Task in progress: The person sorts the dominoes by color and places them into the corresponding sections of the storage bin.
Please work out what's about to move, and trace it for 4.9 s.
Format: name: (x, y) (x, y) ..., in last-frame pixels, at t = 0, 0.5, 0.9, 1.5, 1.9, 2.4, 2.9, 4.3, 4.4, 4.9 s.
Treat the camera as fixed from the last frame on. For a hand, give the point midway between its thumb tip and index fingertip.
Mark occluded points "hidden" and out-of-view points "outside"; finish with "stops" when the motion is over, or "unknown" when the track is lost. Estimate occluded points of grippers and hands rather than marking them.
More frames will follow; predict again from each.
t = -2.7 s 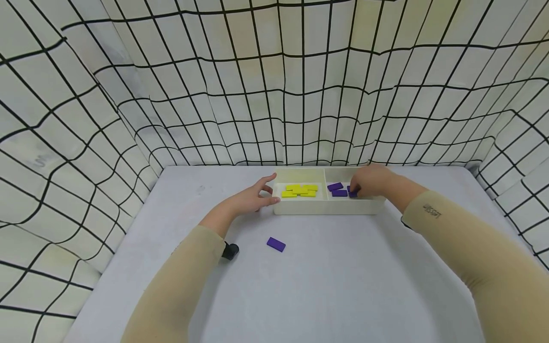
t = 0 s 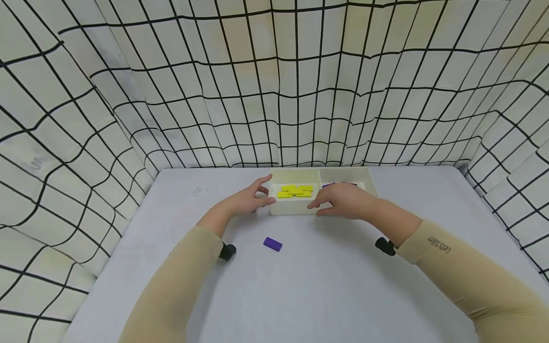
purple domino: (273, 244) (273, 244) (273, 244) (271, 244) (273, 243) (274, 242) (280, 238) (338, 188) stops
right hand: (303, 213) (276, 232) (264, 238) (258, 246) (259, 245) (260, 245) (266, 241) (326, 190) stops

